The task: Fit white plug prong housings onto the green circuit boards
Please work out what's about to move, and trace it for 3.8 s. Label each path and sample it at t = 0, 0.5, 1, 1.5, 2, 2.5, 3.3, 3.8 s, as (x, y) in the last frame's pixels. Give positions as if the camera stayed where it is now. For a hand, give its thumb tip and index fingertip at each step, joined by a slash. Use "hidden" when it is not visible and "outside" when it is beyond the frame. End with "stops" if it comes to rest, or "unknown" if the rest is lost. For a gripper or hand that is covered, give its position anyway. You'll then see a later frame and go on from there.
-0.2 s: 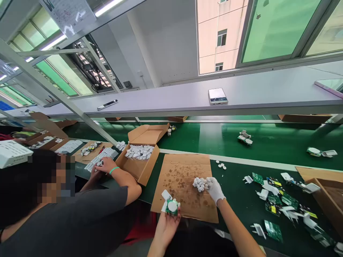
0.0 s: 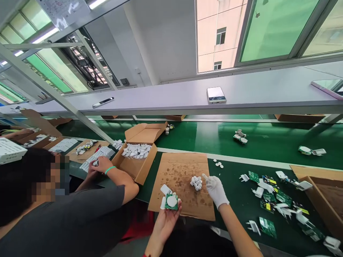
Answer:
green circuit board with white plug: (170, 201) (197, 190) (221, 226) (216, 223) (212, 219) (218, 236) (211, 232) (207, 230)
soft white pad: (205, 179) (225, 189) (225, 203) (222, 214) (221, 211) hidden hidden (212, 218)
left hand: (168, 200)/(172, 197) (199, 199)/(198, 174) (224, 252)/(216, 176) (220, 254)/(215, 174) (200, 234)/(219, 181) outside/(218, 181) outside/(212, 176) (191, 255)/(209, 178)
right hand: (211, 176)/(214, 181) (228, 188)/(229, 180) (247, 220)/(229, 198) (232, 216)/(216, 204) (224, 244)/(203, 201) outside/(220, 224) (223, 226)/(200, 219) outside/(193, 216)

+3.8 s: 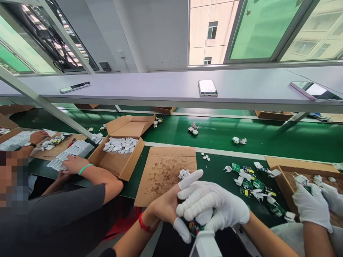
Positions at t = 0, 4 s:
left hand: (180, 255)/(199, 172) (138, 180)/(135, 168)
right hand: outside/(185, 217) (205, 201)/(202, 192)

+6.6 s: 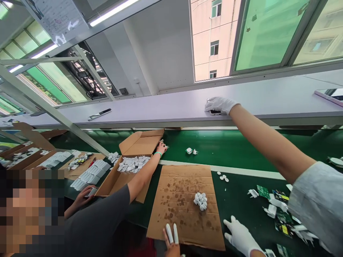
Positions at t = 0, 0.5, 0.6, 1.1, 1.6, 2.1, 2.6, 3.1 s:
green circuit board with white plug: hidden hidden hidden (200, 213) (182, 247) (183, 231) (194, 224) (203, 229)
left hand: (165, 140)/(166, 139) (175, 144)/(177, 145) (172, 144)/(175, 146) (198, 231)/(190, 210) (177, 247)/(180, 239) (178, 232)/(185, 225) (193, 226)/(197, 205) unknown

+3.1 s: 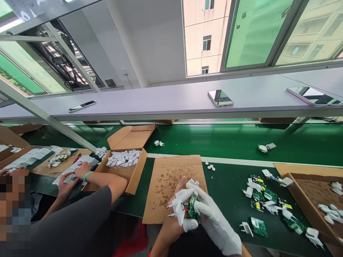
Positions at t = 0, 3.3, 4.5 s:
green circuit board with white plug: (189, 208) (166, 218) (167, 217)
right hand: (197, 203)/(188, 185) (191, 184)/(192, 184) (194, 186)/(198, 186)

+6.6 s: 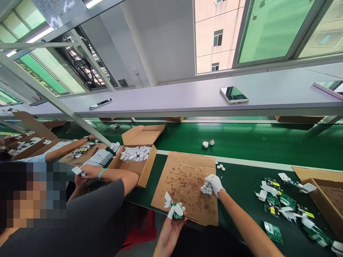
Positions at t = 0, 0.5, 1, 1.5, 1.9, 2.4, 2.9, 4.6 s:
green circuit board with white plug: (176, 211) (177, 212) (176, 204) (201, 204) (207, 209) (207, 209) (213, 237) (211, 213)
soft white pad: hidden hidden (213, 188) (220, 189) (217, 203) (214, 204) (224, 232) (218, 211)
left hand: (175, 208)/(179, 205) (175, 210)/(179, 207) (183, 207)/(176, 194) (202, 222)/(200, 182) (214, 231)/(206, 174) (199, 224)/(202, 174) outside/(209, 182) (215, 233)/(208, 182)
right hand: (203, 177)/(210, 179) (205, 170)/(205, 173) (218, 178)/(214, 180) (229, 195)/(219, 179) (220, 204)/(212, 199) (219, 220)/(200, 194) (242, 255)/(223, 231) (233, 202)/(216, 200)

